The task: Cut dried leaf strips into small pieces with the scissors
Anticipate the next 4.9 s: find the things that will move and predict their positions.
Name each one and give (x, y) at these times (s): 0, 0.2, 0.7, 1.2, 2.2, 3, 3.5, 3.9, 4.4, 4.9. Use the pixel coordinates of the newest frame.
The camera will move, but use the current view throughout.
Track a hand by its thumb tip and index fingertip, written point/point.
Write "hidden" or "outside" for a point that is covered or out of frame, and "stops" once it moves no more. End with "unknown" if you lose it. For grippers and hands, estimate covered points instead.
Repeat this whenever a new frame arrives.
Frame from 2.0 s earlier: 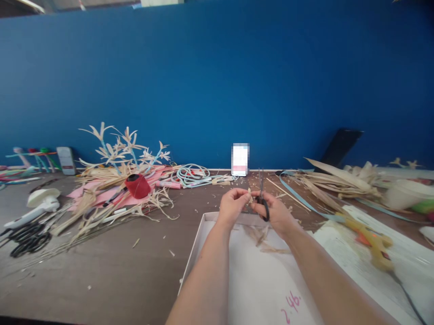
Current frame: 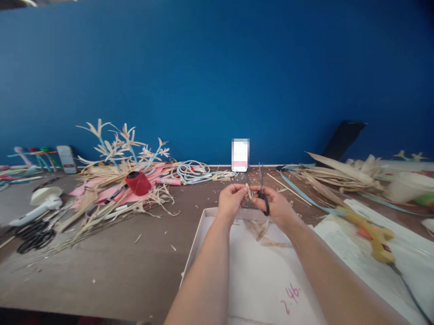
black-handled scissors: (262, 192) (263, 192) (264, 191) (268, 190) (266, 190) (257, 195) (254, 200) stops
short dried leaf strip: (249, 191) (249, 191) (247, 191) (248, 191) (250, 188) (245, 183) (242, 183) stops
right hand: (252, 200)/(251, 187) (252, 200)/(251, 188) (254, 197)/(252, 188) (257, 194)/(255, 186) (255, 194)/(255, 185) (251, 197)/(246, 197) (247, 205)/(242, 201) stops

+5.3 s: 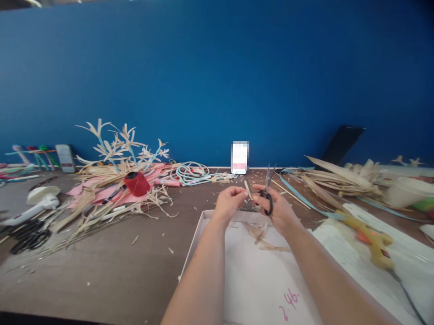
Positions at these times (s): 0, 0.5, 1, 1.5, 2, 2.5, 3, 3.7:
left hand: (248, 192)/(247, 194) (250, 193)/(250, 193) (248, 191)/(247, 192) (250, 192)/(250, 193) (252, 193)/(255, 190) (251, 193)/(252, 191) (250, 192)/(248, 192) (252, 194)/(249, 195)
right hand: (255, 196)/(254, 186) (252, 200)/(251, 190) (249, 203)/(248, 192) (252, 198)/(250, 190) (254, 200)/(250, 190) (255, 199)/(250, 189) (253, 200)/(249, 190) (260, 193)/(260, 188)

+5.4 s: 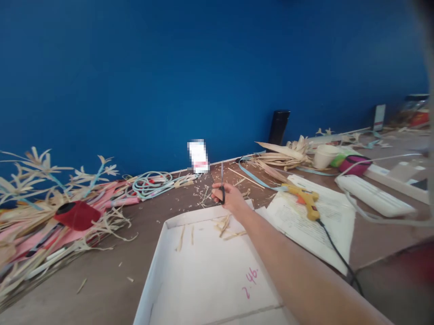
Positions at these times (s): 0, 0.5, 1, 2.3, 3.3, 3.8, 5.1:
black-handled scissors: (222, 187) (226, 187) (226, 186) (221, 189) (236, 180) (234, 180) (225, 184)
short dried leaf strip: hidden hidden hidden hidden hidden (224, 226) (208, 193)
right hand: (214, 191)/(215, 187) (215, 190)/(216, 186) (216, 189)/(217, 186) (211, 197)/(211, 185) (224, 180)/(226, 176) (224, 181)/(225, 178) (214, 191)/(215, 181)

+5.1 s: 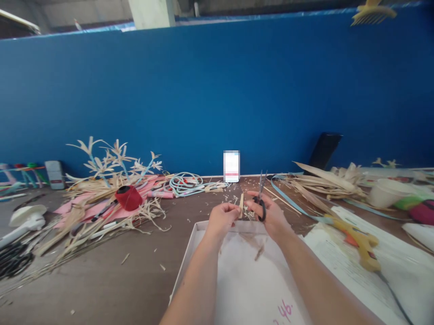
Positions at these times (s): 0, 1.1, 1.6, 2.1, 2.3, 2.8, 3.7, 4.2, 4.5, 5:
black-handled scissors: (261, 200) (240, 217) stops
short dried leaf strip: (241, 204) (225, 196) (224, 196) (224, 196) stops
left hand: (242, 209)/(241, 212) (225, 196)/(225, 196) (223, 196)/(223, 197) (224, 195)/(224, 197) (224, 196)/(223, 197) (223, 196)/(222, 198) (227, 199)/(226, 201) (229, 200)/(228, 203) stops
right hand: (249, 203)/(249, 193) (233, 222)/(229, 218) (231, 226)/(227, 219) (231, 225)/(227, 218) (231, 226)/(228, 219) (231, 224)/(228, 220) stops

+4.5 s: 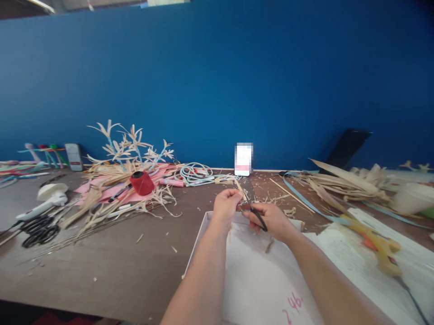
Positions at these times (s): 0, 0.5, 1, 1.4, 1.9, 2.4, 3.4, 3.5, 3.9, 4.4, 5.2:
black-handled scissors: (253, 209) (254, 209) (259, 201) (265, 198) (261, 199) (266, 197) (251, 209) (250, 209) (251, 208) (251, 207) (255, 202)
left hand: (245, 192)/(242, 195) (244, 193)/(242, 196) (245, 192)/(243, 195) (248, 195)/(246, 196) (252, 196)/(246, 198) (248, 192)/(247, 194) (233, 185)/(232, 185) (234, 185)/(232, 186) (235, 185)/(233, 186) (233, 184)/(232, 185) (243, 189)/(241, 189)
right hand: (246, 214)/(240, 210) (246, 214)/(241, 211) (250, 203)/(247, 200) (255, 201)/(252, 192) (254, 205)/(254, 192) (253, 201)/(254, 191) (244, 211)/(239, 209) (243, 212)/(239, 209) (244, 211)/(239, 209) (244, 210)/(239, 209) (247, 204)/(242, 201)

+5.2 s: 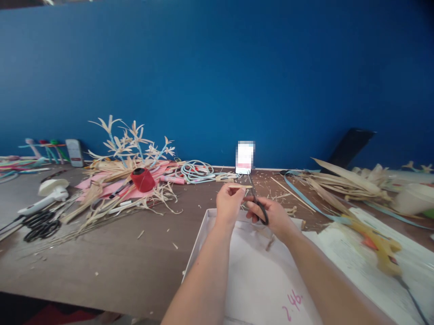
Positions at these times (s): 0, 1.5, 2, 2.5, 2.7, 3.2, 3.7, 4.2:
black-handled scissors: (256, 200) (257, 203) (257, 203) (257, 202) (256, 202) (274, 192) (270, 193) (266, 196)
short dried leaf strip: (239, 186) (246, 187) (247, 186) (247, 187) (246, 187) (252, 192) (248, 193) (247, 191)
left hand: (245, 187)/(242, 187) (247, 190)/(245, 192) (248, 191)/(245, 192) (247, 190)/(245, 192) (247, 191)/(245, 192) (256, 195)/(251, 197) (253, 194)/(250, 195) (248, 189)/(249, 188)
right hand: (249, 202)/(243, 199) (247, 204)/(243, 199) (248, 203)/(243, 200) (248, 203)/(244, 200) (248, 203)/(244, 204) (261, 194)/(261, 183) (258, 197)/(258, 187) (253, 199)/(254, 190)

